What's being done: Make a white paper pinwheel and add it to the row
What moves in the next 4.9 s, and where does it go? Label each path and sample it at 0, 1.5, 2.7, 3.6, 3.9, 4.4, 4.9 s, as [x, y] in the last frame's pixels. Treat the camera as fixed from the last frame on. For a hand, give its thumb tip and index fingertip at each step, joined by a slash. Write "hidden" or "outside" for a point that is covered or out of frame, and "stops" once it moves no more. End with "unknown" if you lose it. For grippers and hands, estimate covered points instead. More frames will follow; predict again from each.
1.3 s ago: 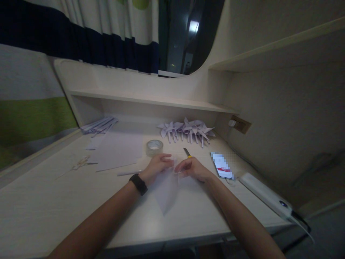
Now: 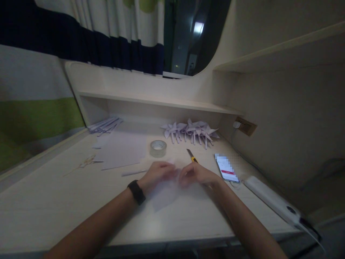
white paper pinwheel: [169, 186] [173, 180] [172, 178] stops
left hand: [178, 167]/[177, 171] [177, 178]/[177, 172] [174, 175]/[175, 170] [172, 172]/[177, 168] [171, 170]/[173, 166] [169, 170]/[170, 167] [170, 173]/[172, 169]
right hand: [184, 186]/[181, 182] [180, 184]/[178, 180] [178, 180]/[178, 176] [174, 174]/[174, 168] [174, 174]/[174, 169] [174, 174]/[174, 170] [174, 173]/[175, 167]

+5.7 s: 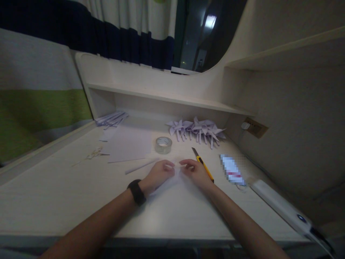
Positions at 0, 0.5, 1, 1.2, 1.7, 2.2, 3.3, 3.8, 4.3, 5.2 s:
white paper pinwheel: [174, 177] [167, 176] [171, 169] [171, 169] [172, 170] [171, 173] [173, 177] [172, 180] [173, 184] [174, 188]
left hand: [175, 174]/[176, 167] [170, 157]/[166, 150] [172, 166]/[168, 167] [173, 163]/[171, 164] [173, 166]/[172, 164] [173, 160]/[175, 160] unknown
right hand: [183, 171]/[180, 164] [185, 169]/[179, 168] [188, 159]/[187, 151] [180, 166]/[179, 158] [183, 166]/[182, 158] [184, 169]/[175, 165] [178, 169]/[178, 168] [176, 176]/[174, 176] [174, 177]/[174, 175] [175, 177]/[175, 178]

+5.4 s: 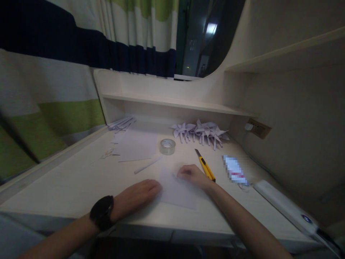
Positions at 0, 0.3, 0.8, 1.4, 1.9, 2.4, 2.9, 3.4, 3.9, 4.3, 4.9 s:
white paper pinwheel: [177, 186] [176, 186] [177, 188] [182, 190] [183, 191] [183, 192] [183, 192] [183, 192] [183, 191] [182, 192] [180, 194]
left hand: [155, 193]/[160, 195] [160, 187]/[163, 186] [169, 177]/[169, 180] [176, 181]/[171, 187] [178, 181]/[172, 176] [177, 181]/[173, 178] [175, 182]/[173, 179] [176, 182]/[173, 179] [175, 182]/[172, 179] [176, 183]/[173, 179] [177, 182]/[175, 187]
right hand: [178, 176]/[179, 178] [178, 177]/[179, 178] [179, 176]/[180, 178] [183, 171]/[183, 173] [181, 176]/[182, 177] [181, 179]/[182, 180] [181, 178]/[181, 179] [181, 177]/[182, 178] [182, 179]/[181, 180] [181, 179]/[181, 179] [182, 175]/[183, 176]

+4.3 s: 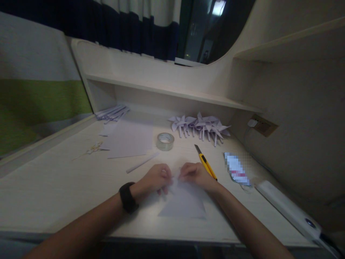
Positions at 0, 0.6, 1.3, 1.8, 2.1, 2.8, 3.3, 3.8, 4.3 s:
left hand: [174, 183]/[171, 178] [175, 182]/[172, 187] [174, 182]/[173, 188] [174, 183]/[173, 188] [175, 182]/[174, 187] [176, 182]/[174, 188] [176, 183]/[173, 186] [176, 181]/[173, 188] [176, 183]/[173, 189]

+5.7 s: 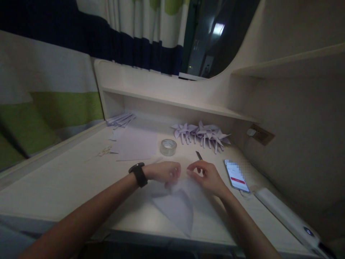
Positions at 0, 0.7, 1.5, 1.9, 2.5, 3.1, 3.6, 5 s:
white paper pinwheel: [177, 198] [171, 191] [167, 193] [167, 196] [169, 195] [170, 196] stops
left hand: [175, 184]/[178, 178] [147, 187]/[159, 181] [145, 195]/[153, 188] [145, 204]/[149, 205] [158, 195]/[158, 199] [164, 187]/[165, 185] [165, 188]/[166, 186] [167, 187]/[164, 183]
right hand: [188, 173]/[187, 171] [185, 189]/[181, 176] [181, 198]/[177, 192] [180, 198]/[179, 194] [179, 200]/[173, 193] [177, 198]/[176, 188] [178, 196]/[177, 186] [175, 196]/[177, 187]

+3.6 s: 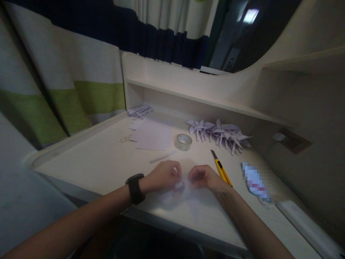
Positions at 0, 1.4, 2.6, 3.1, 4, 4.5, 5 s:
white paper pinwheel: [184, 189] [185, 189] [186, 187] [187, 187] [197, 156] [194, 156] [194, 154]
left hand: [178, 180]/[180, 179] [181, 180]/[178, 175] [182, 177]/[176, 169] [183, 179]/[178, 172] [202, 166]/[204, 155] [194, 161]/[197, 156] [193, 158]/[197, 155]
right hand: [191, 190]/[191, 180] [189, 189]/[191, 181] [188, 184]/[189, 175] [186, 184]/[187, 175] [206, 156]/[207, 153] [204, 158]/[201, 155] [201, 159]/[199, 159]

